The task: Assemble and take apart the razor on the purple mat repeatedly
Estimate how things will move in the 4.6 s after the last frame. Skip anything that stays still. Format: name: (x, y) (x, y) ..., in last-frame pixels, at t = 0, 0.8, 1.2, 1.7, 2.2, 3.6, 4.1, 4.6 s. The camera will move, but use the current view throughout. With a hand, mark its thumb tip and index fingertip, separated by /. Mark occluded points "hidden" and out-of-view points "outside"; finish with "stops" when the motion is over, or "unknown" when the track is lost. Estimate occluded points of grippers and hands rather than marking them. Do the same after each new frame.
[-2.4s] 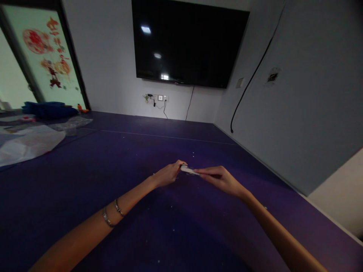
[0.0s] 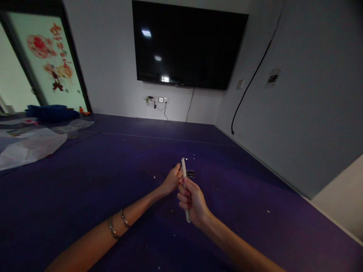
black and silver razor handle: (181, 168) (180, 167) (181, 167) (182, 167) (177, 167) (178, 177) stops
white toothbrush: (185, 189) (186, 187) (187, 188) (189, 184) (195, 166) (194, 162) stops
left hand: (186, 170)/(184, 173) (185, 169)/(183, 171) (185, 168)/(183, 171) (185, 168)/(184, 172) (181, 163)/(181, 166) (184, 172)/(183, 174) stops
right hand: (184, 176)/(182, 181) (185, 173)/(184, 179) (186, 174)/(184, 179) (187, 174)/(187, 179) (193, 161)/(191, 161) (187, 160)/(187, 164) (189, 161)/(189, 165) (190, 161)/(190, 166)

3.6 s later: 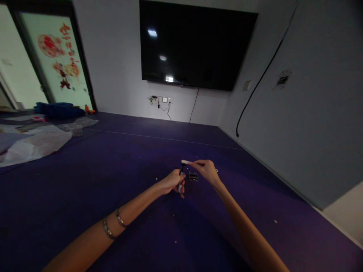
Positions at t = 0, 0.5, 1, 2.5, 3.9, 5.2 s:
black and silver razor handle: (181, 180) (181, 181) (182, 179) (183, 181) (177, 164) (177, 170)
white toothbrush: (198, 165) (198, 167) (201, 166) (202, 166) (187, 189) (187, 190)
left hand: (187, 175)/(186, 177) (187, 177)/(186, 178) (188, 174)/(185, 177) (190, 179)/(188, 179) (182, 162)/(181, 162) (184, 168)/(183, 169)
right hand: (191, 163)/(191, 166) (192, 163)/(192, 168) (194, 164)/(194, 169) (194, 163)/(195, 167) (187, 180)/(190, 182) (195, 171)/(192, 171)

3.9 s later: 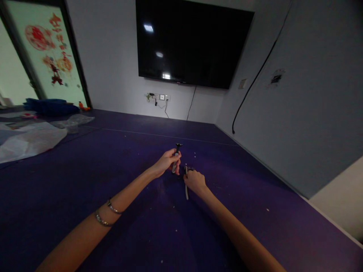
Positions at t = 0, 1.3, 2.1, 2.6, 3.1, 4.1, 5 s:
black and silver razor handle: (176, 159) (176, 165) (177, 168) (183, 171) (184, 172) (185, 171) (179, 163)
razor blade cartridge: hidden (191, 165) (189, 158) (187, 157) (187, 157) (186, 158) (181, 147)
left hand: (181, 156)/(181, 156) (182, 163)/(182, 163) (181, 161)/(182, 164) (189, 169)/(182, 167) (190, 172)/(182, 169) (191, 170)/(183, 168) (181, 157)/(184, 156)
right hand: (186, 175)/(188, 177) (193, 166)/(190, 166) (194, 162)/(190, 158) (193, 159)/(188, 155) (192, 160)/(186, 156) (191, 160)/(187, 156) (182, 164)/(180, 165)

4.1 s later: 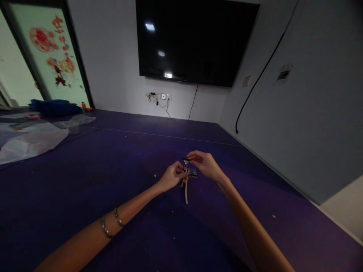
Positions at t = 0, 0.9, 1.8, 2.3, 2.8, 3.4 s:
black and silver razor handle: (184, 174) (179, 165) (181, 181) (179, 183) stops
razor blade cartridge: (186, 159) (181, 148) (182, 170) (179, 171) stops
left hand: (191, 173)/(182, 170) (181, 159)/(184, 157) (165, 151)/(165, 151) (166, 154)/(166, 154) (169, 162)/(170, 161) (176, 166)/(178, 166)
right hand: (191, 162)/(187, 158) (182, 166)/(179, 167) (181, 180)/(183, 179) (184, 174)/(186, 176) (204, 172)/(203, 168) (204, 172)/(203, 169)

